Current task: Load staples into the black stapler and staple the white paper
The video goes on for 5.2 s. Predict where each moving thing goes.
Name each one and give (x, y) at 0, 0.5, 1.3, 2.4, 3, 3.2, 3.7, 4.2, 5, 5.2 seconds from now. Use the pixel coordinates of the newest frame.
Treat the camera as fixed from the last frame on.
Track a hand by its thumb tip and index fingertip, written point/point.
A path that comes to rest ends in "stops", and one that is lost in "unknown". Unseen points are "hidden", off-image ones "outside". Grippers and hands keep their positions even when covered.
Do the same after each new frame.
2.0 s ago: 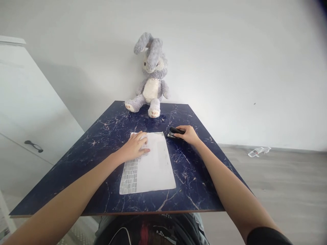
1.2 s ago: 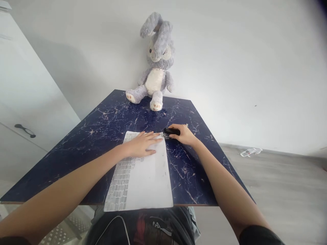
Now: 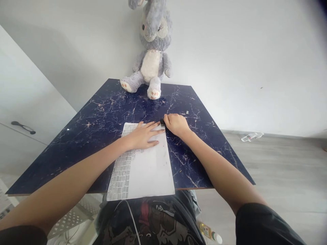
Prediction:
black stapler: (165, 122) (165, 123) (164, 123) (153, 132) (199, 127) (200, 129) (195, 128) (168, 124) (123, 118) (128, 118)
white paper with printed edge: (143, 159) (143, 159) (143, 159) (147, 160) (191, 145) (192, 145) (186, 145) (159, 140) (113, 138) (115, 138)
right hand: (165, 115)/(168, 122) (165, 116)/(168, 122) (163, 117)/(166, 122) (154, 136)/(154, 131) (213, 106)/(196, 110) (190, 118)/(186, 109) (184, 124)/(176, 115) (156, 121)/(149, 115) (112, 116)/(111, 115) (106, 153)/(101, 144)

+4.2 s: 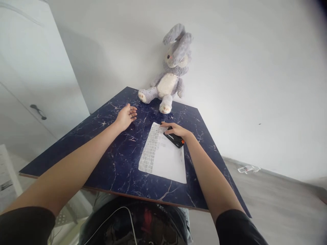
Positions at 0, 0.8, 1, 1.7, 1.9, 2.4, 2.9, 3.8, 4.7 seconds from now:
black stapler: (174, 138) (137, 124) (141, 125) (141, 125) (143, 128) (163, 137) (162, 136) (162, 137) (166, 134)
white paper with printed edge: (165, 152) (126, 140) (126, 141) (128, 141) (129, 143) (151, 154) stops
left hand: (129, 103)/(134, 110) (100, 96)/(105, 98) (105, 97)/(110, 99) (118, 101)/(121, 103) (122, 103)/(123, 106) (137, 116)/(138, 117) (155, 140)/(159, 128) (150, 144)/(156, 128) (144, 113)/(142, 109)
right hand: (165, 133)/(159, 126) (131, 120)/(129, 120) (117, 153)/(113, 143) (116, 152)/(113, 140) (117, 155)/(115, 141) (140, 165)/(136, 149) (162, 142)/(166, 134) (174, 138)/(166, 128) (167, 138)/(167, 134)

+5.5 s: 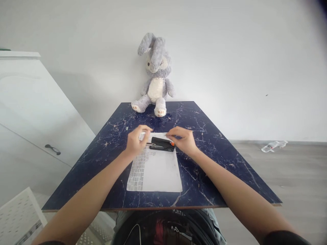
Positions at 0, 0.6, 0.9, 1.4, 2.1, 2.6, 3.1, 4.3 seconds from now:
black stapler: (162, 144) (162, 144) (162, 144) (162, 144) (162, 145) (161, 144) (161, 145) (179, 131)
white paper with printed edge: (155, 162) (155, 162) (155, 162) (155, 162) (155, 162) (155, 162) (155, 162) (151, 171)
left hand: (149, 132)/(150, 129) (131, 135)/(133, 134) (140, 128)/(142, 130) (148, 137)/(150, 135) (150, 146)/(150, 144) (150, 146)/(149, 145) (150, 146)/(149, 145) (156, 145)/(155, 141)
right hand: (169, 135)/(166, 136) (191, 129)/(190, 126) (190, 127)/(187, 125) (175, 133)/(171, 135) (173, 137)/(168, 138) (173, 137)/(169, 138) (173, 138)/(169, 139) (178, 132)/(175, 126)

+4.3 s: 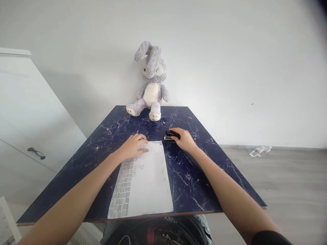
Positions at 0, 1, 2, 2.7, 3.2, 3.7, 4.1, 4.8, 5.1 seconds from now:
black stapler: (172, 136) (170, 140) (166, 141) (165, 141) (162, 142) (172, 139) (144, 155) (194, 149) (195, 150)
white paper with printed edge: (143, 177) (143, 178) (143, 177) (143, 177) (143, 177) (143, 177) (143, 180) (193, 168) (193, 169)
left hand: (149, 150)/(149, 145) (153, 156)/(163, 149) (154, 156)/(164, 149) (154, 156)/(164, 149) (154, 156)/(163, 150) (154, 156)/(162, 148) (132, 132)/(135, 133) (138, 135)/(141, 136) (136, 134)/(139, 135)
right hand: (172, 137)/(168, 131) (169, 141)/(164, 137) (163, 141)/(160, 138) (163, 142)/(159, 138) (162, 145)/(159, 143) (172, 141)/(170, 136) (147, 158)/(144, 153) (200, 141)/(193, 140) (184, 140)/(180, 132)

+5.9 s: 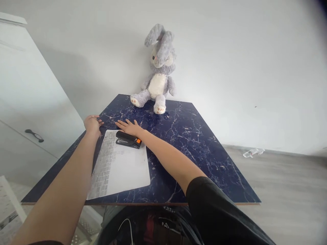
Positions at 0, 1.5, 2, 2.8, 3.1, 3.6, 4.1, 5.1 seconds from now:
black stapler: (129, 140) (161, 138) (157, 134) (160, 137) stops
white paper with printed edge: (121, 163) (156, 158) stops
small silver staple strip: (185, 129) (185, 129) (185, 129) (185, 129) (176, 129) (160, 130) (145, 130) (147, 129)
left hand: (96, 120)/(98, 117) (147, 127)/(151, 131) (149, 131)/(149, 130) (163, 135)/(158, 133) (131, 122)/(133, 119) (130, 125)/(130, 125) (151, 132)/(150, 130) (150, 128)/(150, 130)
right hand: (120, 131)/(115, 125) (168, 145)/(162, 137) (166, 137)/(157, 134) (164, 140)/(158, 137) (184, 126)/(181, 124) (192, 129)/(190, 129) (167, 134)/(164, 130) (164, 141)/(159, 131)

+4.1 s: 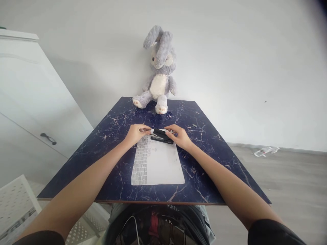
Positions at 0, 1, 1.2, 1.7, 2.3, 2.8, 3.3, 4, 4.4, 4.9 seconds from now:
black stapler: (162, 136) (162, 136) (162, 135) (162, 135) (164, 136) (165, 139) (182, 129) (176, 132) (174, 132) (172, 133)
white paper with printed edge: (157, 157) (157, 157) (157, 157) (157, 157) (157, 157) (157, 157) (157, 157) (151, 165) (153, 165) (154, 164)
left hand: (152, 132)/(151, 129) (151, 128)/(151, 129) (151, 131)/(152, 131) (152, 136)/(153, 134) (147, 139)/(151, 137) (158, 142)/(159, 132) (157, 143)/(163, 139) (161, 150)/(169, 142) (164, 149)/(171, 141) (164, 148)/(171, 141)
right hand: (167, 133)/(165, 130) (165, 140)/(160, 130) (165, 140)/(160, 130) (165, 140)/(160, 130) (167, 138)/(162, 130) (167, 140)/(163, 133) (183, 132)/(181, 126) (175, 127)/(176, 131) stops

